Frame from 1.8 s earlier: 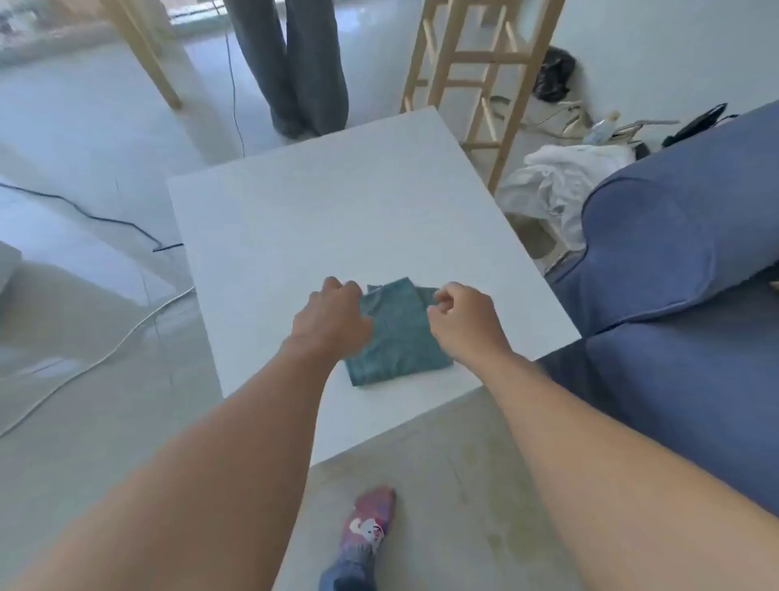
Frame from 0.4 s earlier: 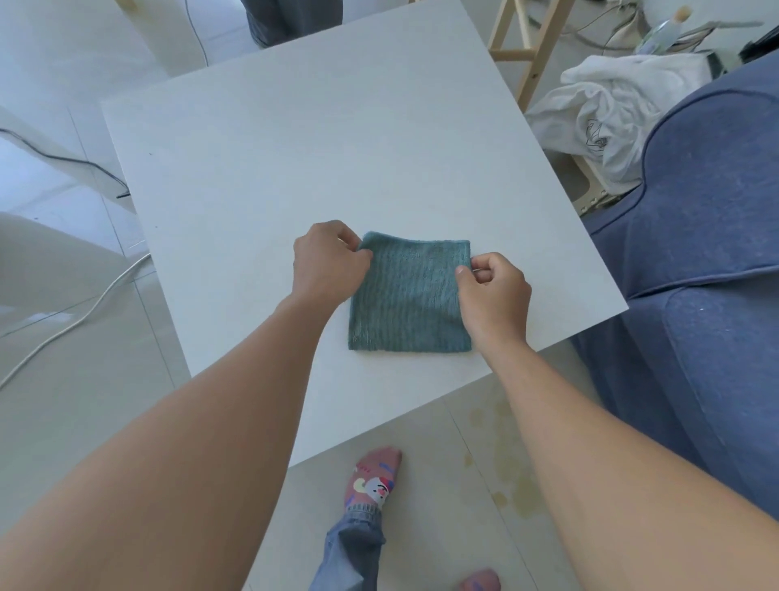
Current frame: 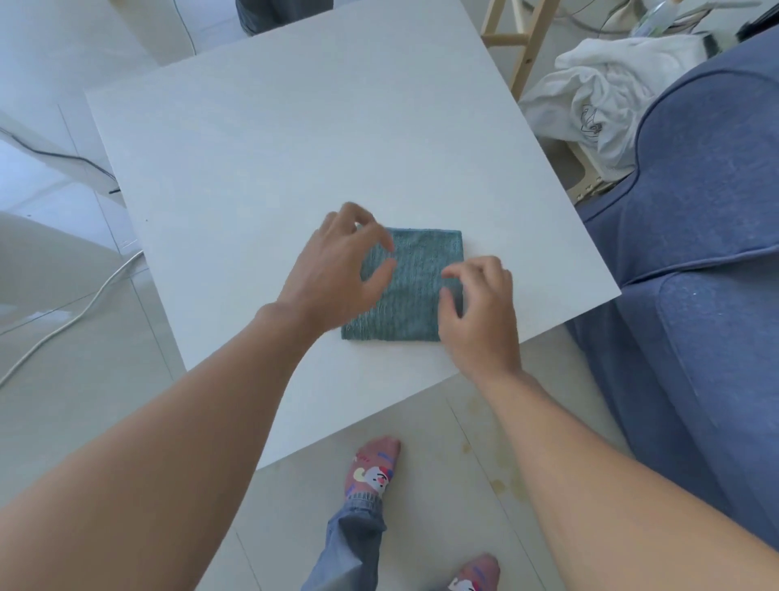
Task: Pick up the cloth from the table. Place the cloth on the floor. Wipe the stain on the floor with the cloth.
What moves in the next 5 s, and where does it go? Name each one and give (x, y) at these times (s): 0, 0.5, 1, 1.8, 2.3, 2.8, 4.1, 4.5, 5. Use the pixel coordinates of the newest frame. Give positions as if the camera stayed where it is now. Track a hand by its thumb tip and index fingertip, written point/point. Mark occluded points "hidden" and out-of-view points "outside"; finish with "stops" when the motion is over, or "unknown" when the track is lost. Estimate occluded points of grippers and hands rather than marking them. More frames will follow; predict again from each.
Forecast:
folded teal cloth: (404, 285) (410, 290) (573, 419) (602, 473) (623, 509) (595, 535) (599, 568) (604, 569) outside
left hand: (391, 261)/(390, 245) (362, 323)/(368, 316) (540, 387)/(545, 385) (604, 448)/(605, 448) (644, 482)/(649, 490) (597, 530)/(618, 531) (591, 544)/(628, 535) (566, 501)/(614, 485) (563, 482)/(615, 487)
right hand: (447, 292)/(444, 275) (453, 353)/(440, 331) (605, 440)/(592, 438) (626, 484)/(623, 486) (655, 528)/(649, 527) (601, 543)/(620, 540) (612, 577)/(634, 584) (590, 542)/(620, 543) (597, 572)/(627, 584)

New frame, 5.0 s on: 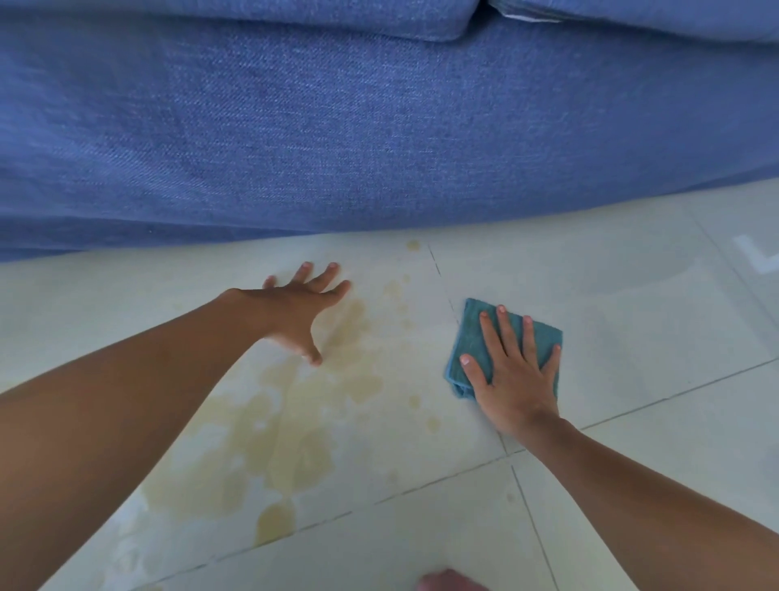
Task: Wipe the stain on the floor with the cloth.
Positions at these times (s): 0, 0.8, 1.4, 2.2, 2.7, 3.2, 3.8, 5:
folded teal cloth: (506, 353) (449, 372) (450, 275) (366, 276) (385, 289) (421, 360) (414, 476) (302, 559)
left hand: (317, 365)/(347, 279) (318, 366)/(347, 277) (321, 361)/(340, 268) (254, 365)/(291, 273) (252, 366)/(290, 277) (250, 363)/(279, 285) (234, 362)/(264, 301) (131, 450)/(207, 339)
right hand: (469, 355)/(490, 312) (406, 387)/(420, 333) (412, 281)/(427, 241) (329, 292)/(329, 245) (357, 312)/(353, 262) (381, 374)/(396, 321) (354, 463)/(403, 426) (236, 544)/(299, 485)

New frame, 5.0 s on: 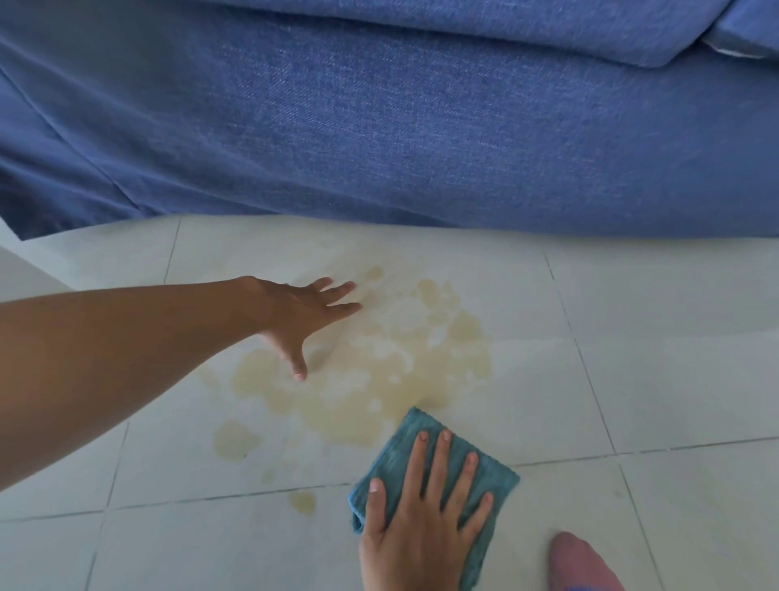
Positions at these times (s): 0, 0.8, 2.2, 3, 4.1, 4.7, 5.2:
folded teal cloth: (432, 497) (334, 497) (264, 465) (364, 483) (485, 394) (562, 451) (556, 463)
left hand: (298, 377)/(358, 300) (275, 372)/(338, 305) (273, 345)/(329, 310) (298, 341)/(346, 287) (286, 375)/(341, 299) (306, 379)/(359, 297) (306, 384)/(360, 299)
right hand: (382, 469)/(424, 438) (266, 517)/(309, 443) (200, 500)/(210, 425) (314, 527)/(315, 450) (439, 384)/(466, 343) (522, 413)/(567, 398) (513, 418)/(561, 414)

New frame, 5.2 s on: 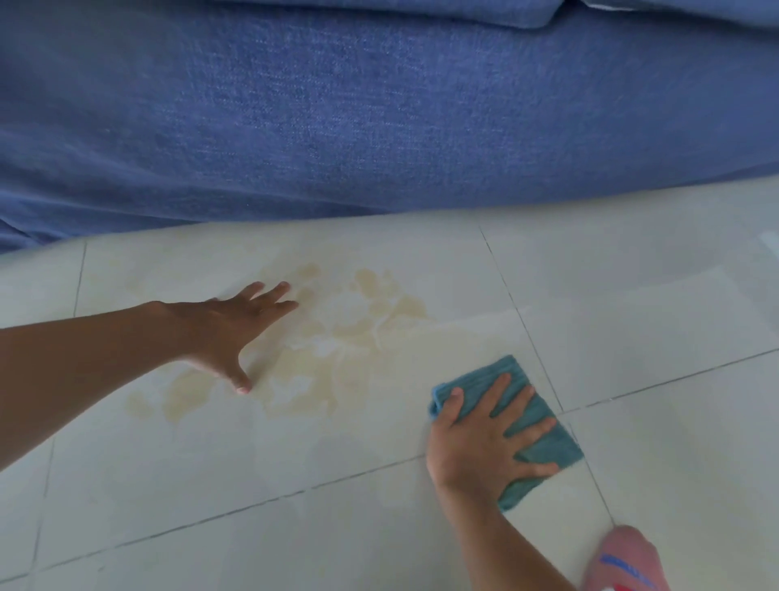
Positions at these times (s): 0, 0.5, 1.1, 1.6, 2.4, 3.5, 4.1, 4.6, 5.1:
folded teal cloth: (506, 429) (463, 391) (452, 355) (413, 327) (420, 325) (347, 304) (299, 279) (280, 292) (280, 303)
left hand: (245, 394)/(294, 298) (242, 391)/(292, 297) (247, 392)/(292, 300) (248, 391)/(288, 307) (261, 389)/(284, 307) (206, 397)/(241, 320) (205, 400)/(243, 319) (198, 410)/(231, 346) (158, 435)/(190, 359)
right hand: (461, 393)/(507, 381) (414, 372)/(455, 342) (404, 339)/(441, 310) (369, 320)/(395, 284) (382, 321)/(405, 284) (304, 314)/(319, 269) (256, 298)/(260, 254) (241, 312)/(235, 270) (240, 327)/(237, 280)

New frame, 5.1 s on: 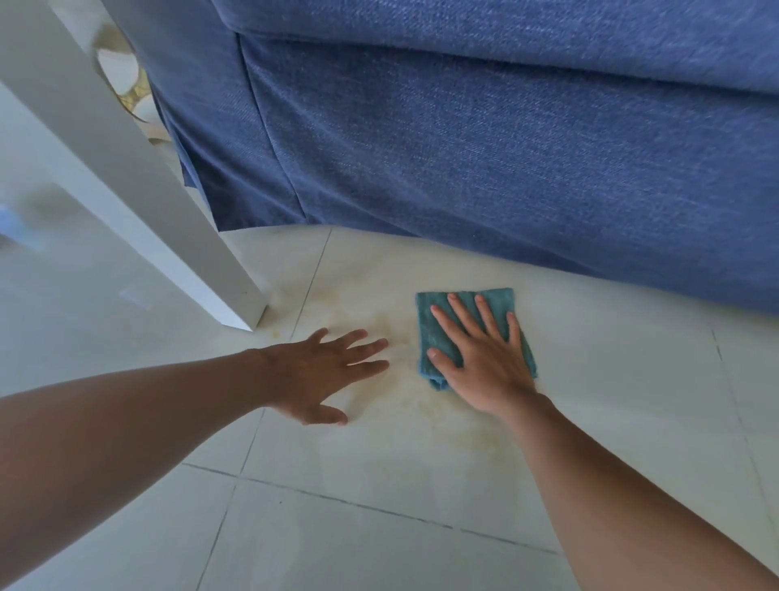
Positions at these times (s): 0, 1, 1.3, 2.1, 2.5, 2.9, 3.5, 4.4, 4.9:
folded teal cloth: (473, 336) (446, 348) (444, 323) (393, 317) (357, 308) (335, 325) (344, 336) (331, 360) (320, 384)
left hand: (347, 415)/(387, 359) (314, 433)/(353, 365) (304, 433)/(348, 365) (282, 449)/(331, 384) (280, 449)/(325, 402) (275, 464)/(319, 411) (242, 476)/(289, 410) (234, 463)/(239, 354) (225, 466)/(233, 350)
right hand: (433, 346)/(439, 301) (415, 354)/(412, 310) (404, 323)/(417, 285) (357, 324)/(359, 285) (322, 319)/(320, 280) (299, 343)/(291, 302) (310, 355)/(301, 316) (292, 380)/(292, 334) (274, 403)/(277, 353)

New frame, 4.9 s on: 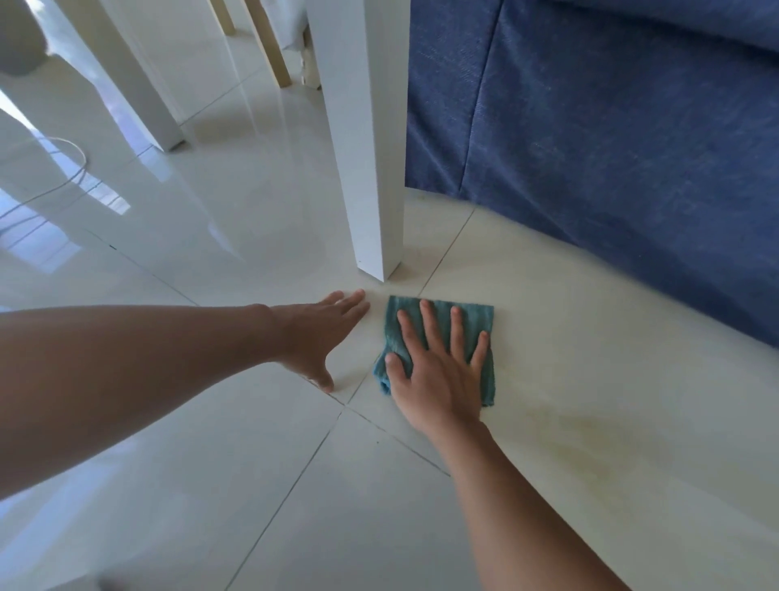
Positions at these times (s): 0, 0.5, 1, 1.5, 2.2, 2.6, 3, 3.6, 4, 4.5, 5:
folded teal cloth: (437, 350) (408, 360) (406, 356) (428, 431) (502, 519) (693, 581) (664, 417) (533, 361) (458, 402) (419, 473) outside
left hand: (338, 390)/(368, 292) (329, 393)/(366, 289) (327, 392)/(377, 300) (383, 377)/(433, 316) (502, 372)/(544, 319) (523, 373)/(568, 323) (485, 383)/(531, 322) (409, 377)/(481, 301) (401, 355)/(475, 300) (448, 348)/(483, 301) (492, 371)/(534, 325)
right hand: (394, 351)/(404, 308) (365, 375)/(365, 330) (363, 369)/(368, 320) (379, 447)/(391, 389) (444, 535)/(462, 465) (636, 543)/(668, 509) (618, 395)/(648, 362) (486, 357)/(505, 314) (406, 416)/(422, 362) (369, 511)/(377, 436) (562, 568)/(619, 533)

